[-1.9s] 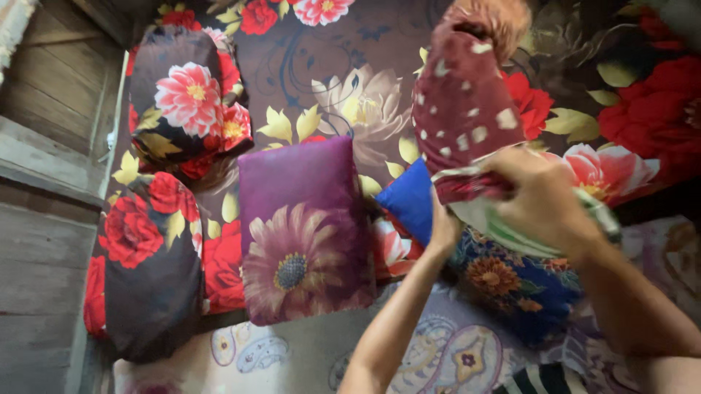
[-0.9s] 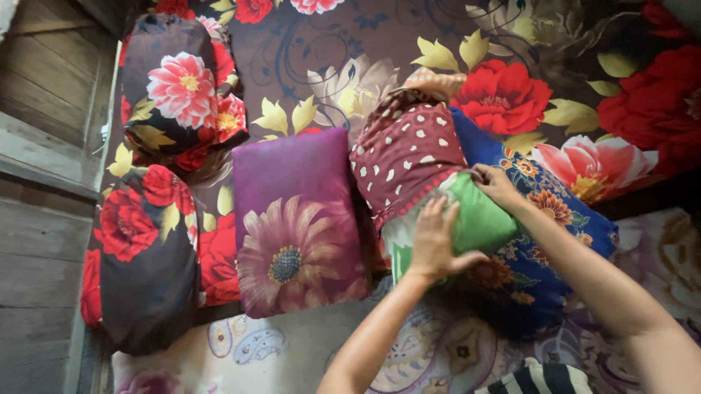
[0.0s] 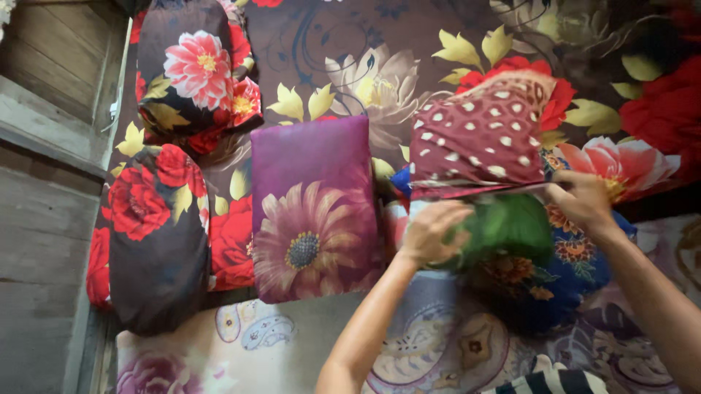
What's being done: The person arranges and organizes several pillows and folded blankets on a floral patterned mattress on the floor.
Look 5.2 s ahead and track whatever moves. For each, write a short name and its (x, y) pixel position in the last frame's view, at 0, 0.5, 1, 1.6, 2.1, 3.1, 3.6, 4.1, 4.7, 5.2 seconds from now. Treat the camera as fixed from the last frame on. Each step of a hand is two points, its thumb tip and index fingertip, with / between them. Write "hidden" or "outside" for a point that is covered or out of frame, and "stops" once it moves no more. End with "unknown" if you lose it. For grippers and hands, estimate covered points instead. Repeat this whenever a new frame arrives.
maroon leopard-print pillowcase: (479, 137) (492, 141) (490, 141) (491, 143) (484, 129) (419, 143) (433, 160) (513, 160) (518, 162) (515, 140)
green and white pillow: (493, 228) (492, 235) (489, 247) (492, 245) (495, 217) (431, 213) (448, 229) (468, 247) (509, 250) (575, 213)
left hand: (456, 226)/(457, 198) (432, 187)/(437, 173) (460, 197)/(455, 171) (475, 186)/(477, 179) (504, 224)/(478, 189) (451, 235)/(456, 204) (455, 197)/(449, 176) (528, 280)/(542, 257) (453, 222)/(454, 216) (520, 230)/(521, 218)
right hand: (545, 187)/(541, 191) (463, 221)/(462, 204) (478, 172)/(478, 161) (483, 164)/(483, 156) (476, 130)/(476, 124) (464, 177)/(463, 169) (430, 268)/(429, 266) (595, 207)/(598, 205) (521, 282)/(519, 264) (488, 196)/(490, 173)

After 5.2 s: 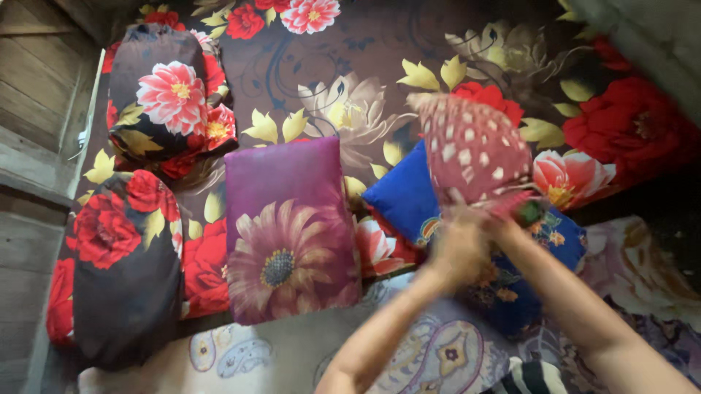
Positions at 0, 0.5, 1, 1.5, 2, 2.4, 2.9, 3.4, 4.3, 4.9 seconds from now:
maroon leopard-print pillowcase: (474, 153) (467, 168) (465, 175) (460, 172) (460, 180) (470, 185) (400, 89) (270, 217) (82, 246) (92, 238)
left hand: (483, 227)/(483, 216) (416, 226)/(411, 202) (399, 259)/(405, 240) (435, 149)/(416, 123) (422, 157)/(400, 136) (445, 166)/(411, 148) (357, 147)/(327, 110) (217, 227)/(205, 209) (138, 260)/(76, 255) (249, 256)/(219, 248)
right hand: (457, 206)/(457, 185) (448, 227)/(443, 217) (504, 266)/(501, 261) (483, 145)/(491, 128) (477, 158)/(487, 133) (480, 152)/(493, 140) (455, 106)/(459, 87) (345, 206)/(337, 199) (182, 241)/(189, 231) (328, 217)/(353, 196)

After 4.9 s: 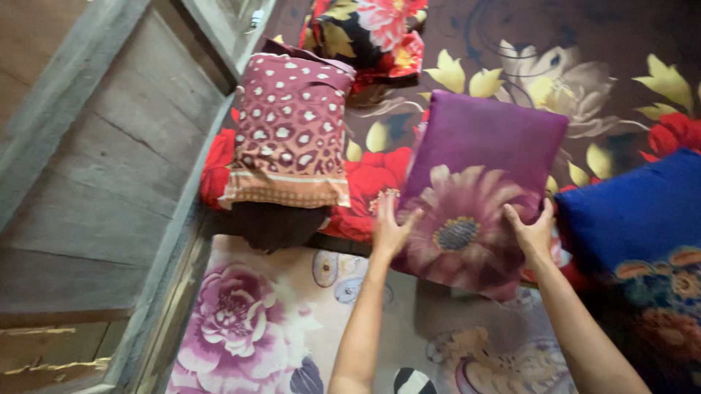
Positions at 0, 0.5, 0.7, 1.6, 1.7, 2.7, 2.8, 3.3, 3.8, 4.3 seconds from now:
purple pillow with one large daisy: (480, 192) (583, 229) (578, 185) (521, 175) (486, 184) (560, 169) hidden hidden hidden hidden
purple pillow with several flowers: hidden (451, 203) (451, 203) (391, 92) (380, 88) (466, 152) (452, 136) (399, 153) (406, 141) (387, 149)
blue floral pillow: (646, 252) (646, 252) (646, 252) (646, 252) (646, 252) (646, 252) (646, 252) (646, 252) (646, 252) (691, 281)
left hand: (417, 209)/(386, 187) (528, 258)/(490, 223) (477, 235)/(455, 212) (404, 171)/(367, 151) (396, 160)/(361, 148) (420, 170)/(400, 162) (397, 160)/(370, 151) (349, 152)/(330, 138) (489, 187)/(483, 167) (635, 295)/(609, 276)
right hand: (509, 204)/(546, 192) (641, 229)/(639, 223) (626, 202)/(625, 194) (552, 191)/(551, 182) (525, 213)/(532, 203) (515, 183)/(501, 190) (500, 175)/(482, 182) (434, 186)/(436, 193) (668, 221)/(687, 214) outside

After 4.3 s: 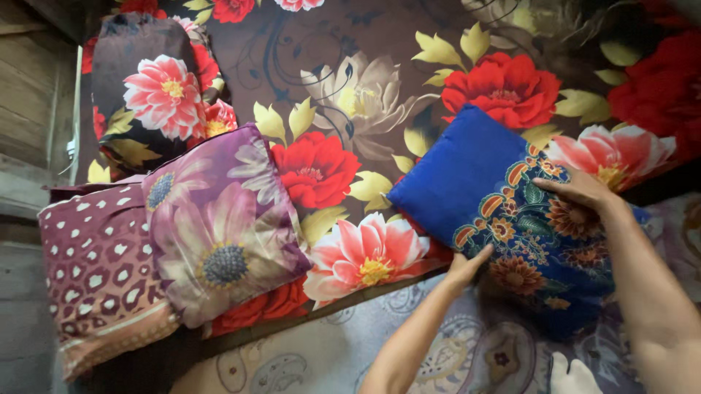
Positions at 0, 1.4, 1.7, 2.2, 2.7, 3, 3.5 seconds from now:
blue floral pillow: (515, 219) (15, 210) outside stops
left hand: (488, 247)/(472, 233) (168, 267)/(131, 246) (142, 287)/(83, 269) outside unknown
right hand: (537, 185)/(549, 169) (276, 260)/(242, 221) (423, 242)/(383, 166) outside unknown

